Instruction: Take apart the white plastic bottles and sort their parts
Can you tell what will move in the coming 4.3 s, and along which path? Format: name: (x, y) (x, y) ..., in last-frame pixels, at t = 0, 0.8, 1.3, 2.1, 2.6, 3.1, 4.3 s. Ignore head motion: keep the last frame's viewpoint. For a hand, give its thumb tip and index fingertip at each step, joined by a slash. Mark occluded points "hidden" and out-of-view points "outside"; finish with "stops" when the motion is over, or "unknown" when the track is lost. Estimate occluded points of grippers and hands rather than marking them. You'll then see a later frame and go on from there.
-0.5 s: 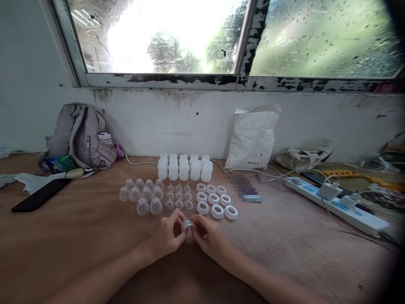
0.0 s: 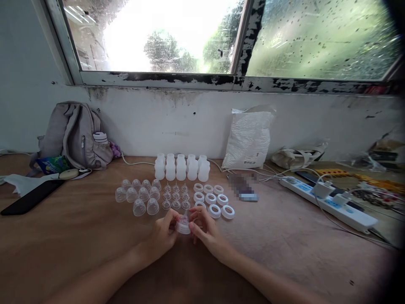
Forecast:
white screw ring with clear teat: (184, 225) (186, 222) (192, 213) (190, 218) (191, 216) (192, 218) (190, 222)
white plastic bottle: (159, 171) (159, 171) (159, 171) (159, 170) (166, 183) (180, 223) (175, 228)
left hand: (183, 226)/(181, 225) (181, 221)/(182, 212) (156, 170)/(156, 167) (161, 166)/(155, 164) (162, 179)/(159, 169) (187, 235)/(188, 210) (180, 237)/(179, 216)
right hand: (190, 224)/(190, 215) (191, 222)/(190, 216) (196, 216)/(195, 209) (195, 220)/(193, 213) (197, 219)/(196, 210) (198, 221)/(196, 212) (197, 224)/(193, 218)

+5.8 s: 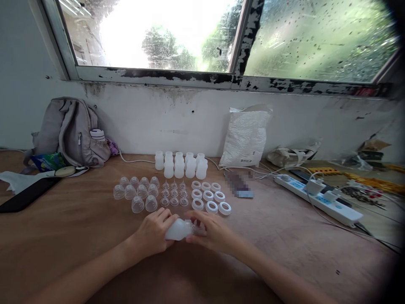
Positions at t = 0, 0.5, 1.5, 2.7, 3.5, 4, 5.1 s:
white screw ring with clear teat: (190, 228) (195, 229) (191, 187) (200, 206) (191, 213) stops
white plastic bottle: (175, 231) (179, 233) (185, 200) (194, 223) (189, 226) stops
clear dome cap: (151, 203) (151, 203) (151, 203) (151, 203) (181, 195) (193, 205) (191, 206)
left hand: (174, 235)/(180, 218) (183, 243)/(183, 227) (192, 211)/(193, 199) (180, 221)/(176, 215) (179, 194)/(180, 184) (195, 212)/(202, 194) (195, 223)/(197, 196)
right hand: (189, 244)/(186, 222) (195, 208)/(191, 227) (178, 190)/(181, 189) (198, 213)/(193, 203) (188, 240)/(185, 214) (187, 240)/(183, 213) (187, 241)/(183, 217)

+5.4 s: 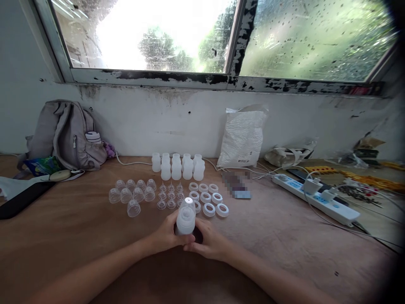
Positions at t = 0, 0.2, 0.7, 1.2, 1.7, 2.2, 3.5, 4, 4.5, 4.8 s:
white screw ring with clear teat: (187, 214) (192, 207) (192, 216) (196, 223) (194, 228) (197, 223) (190, 199) (191, 197) (143, 150) (140, 156)
white plastic bottle: (185, 225) (184, 219) (180, 220) (183, 227) (184, 233) (187, 231) (189, 223) (192, 222) (147, 163) (140, 165)
clear dome cap: (187, 207) (194, 200) (201, 215) (204, 223) (203, 226) (207, 219) (190, 190) (190, 187) (141, 144) (140, 152)
left hand: (195, 240)/(195, 216) (194, 234)/(193, 215) (182, 234)/(180, 225) (184, 243)/(181, 232) (185, 248)/(183, 230) (193, 249)/(193, 236) (194, 222)/(189, 206) (192, 216)/(187, 201) (153, 167)/(148, 157) (145, 166)/(143, 160)
right hand: (186, 248)/(184, 227) (202, 218)/(197, 205) (196, 226)/(194, 208) (197, 236)/(195, 215) (196, 243)/(193, 221) (200, 231)/(196, 215) (198, 216)/(193, 205) (202, 211)/(196, 203) (198, 214)/(196, 214) (197, 215)/(195, 214)

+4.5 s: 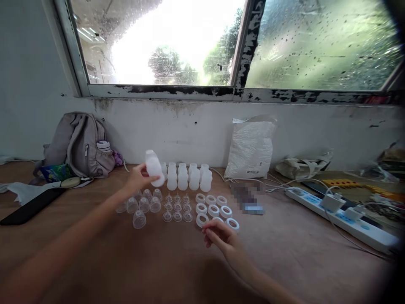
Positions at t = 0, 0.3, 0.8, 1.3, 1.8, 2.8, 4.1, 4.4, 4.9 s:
white plastic bottle: (164, 170) (164, 170) (164, 170) (164, 170) (163, 171) (184, 237) stops
clear silicone teat: (167, 216) (167, 216) (167, 216) (167, 216) (167, 216) (167, 216) (165, 213) (171, 241) (185, 267)
white screw ring: (202, 220) (202, 220) (202, 220) (202, 220) (202, 220) (202, 220) (202, 217) (215, 231) (202, 268)
left hand: (160, 176)/(156, 166) (152, 175)/(150, 168) (156, 174)/(153, 166) (151, 164)/(151, 158) (165, 166)/(164, 167) (182, 243)/(185, 237) (165, 214)/(167, 211) (168, 250)/(171, 235) (188, 278)/(190, 265)
right hand: (207, 229)/(204, 229) (206, 230)/(203, 229) (204, 233)/(199, 227) (205, 233)/(200, 227) (208, 235)/(203, 229) (189, 251)/(186, 230) (205, 225)/(205, 224) (217, 241)/(219, 217) (206, 285)/(200, 257)

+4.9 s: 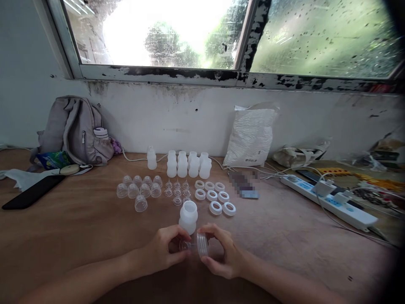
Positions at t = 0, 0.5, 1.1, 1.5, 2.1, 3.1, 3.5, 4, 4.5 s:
white plastic bottle: (188, 217) (188, 217) (188, 217) (188, 217) (187, 210) (164, 196) stops
clear silicone teat: (185, 245) (187, 235) (189, 235) (190, 234) (208, 221) (191, 231) stops
white screw ring: (202, 245) (190, 235) (191, 235) (190, 234) (208, 221) (191, 231) stops
left hand: (189, 253)/(191, 243) (189, 242)/(192, 236) (184, 240)/(179, 228) (180, 221)/(175, 216) (192, 218)/(189, 200) (196, 249)/(197, 221) (195, 248)/(194, 224) (186, 229)/(189, 221) (190, 227)/(190, 227)
right hand: (205, 259)/(200, 236) (191, 249)/(190, 231) (192, 248)/(190, 231) (191, 247)/(191, 226) (207, 230)/(211, 213) (196, 243)/(192, 221) (192, 230)/(190, 222) (191, 232)/(190, 226) (190, 230)/(190, 229)

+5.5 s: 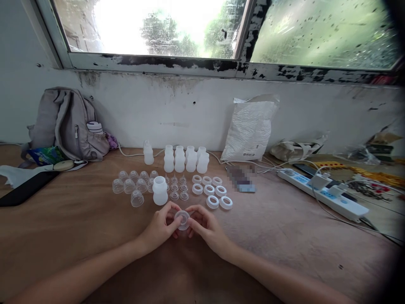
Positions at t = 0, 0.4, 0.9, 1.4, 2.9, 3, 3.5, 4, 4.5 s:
clear silicone teat: (182, 220) (183, 231) (182, 224) (183, 226) (187, 223) (188, 222) (187, 222) (186, 222) (186, 226)
white screw ring: (182, 220) (183, 232) (182, 223) (183, 226) (187, 222) (188, 222) (187, 221) (186, 221) (186, 225)
left hand: (184, 217)/(182, 215) (186, 223)/(184, 224) (187, 221)/(183, 218) (188, 223)/(185, 221) (188, 224)/(187, 222) (187, 224)/(188, 220) (186, 225)/(188, 220) (185, 219)/(186, 219) (185, 223)/(183, 224)
right hand: (189, 219)/(185, 213) (186, 225)/(178, 223) (187, 229)/(181, 214) (188, 226)/(184, 216) (189, 228)/(186, 220) (190, 229)/(186, 217) (187, 225)/(190, 218) (185, 223)/(188, 218) (186, 222)/(190, 226)

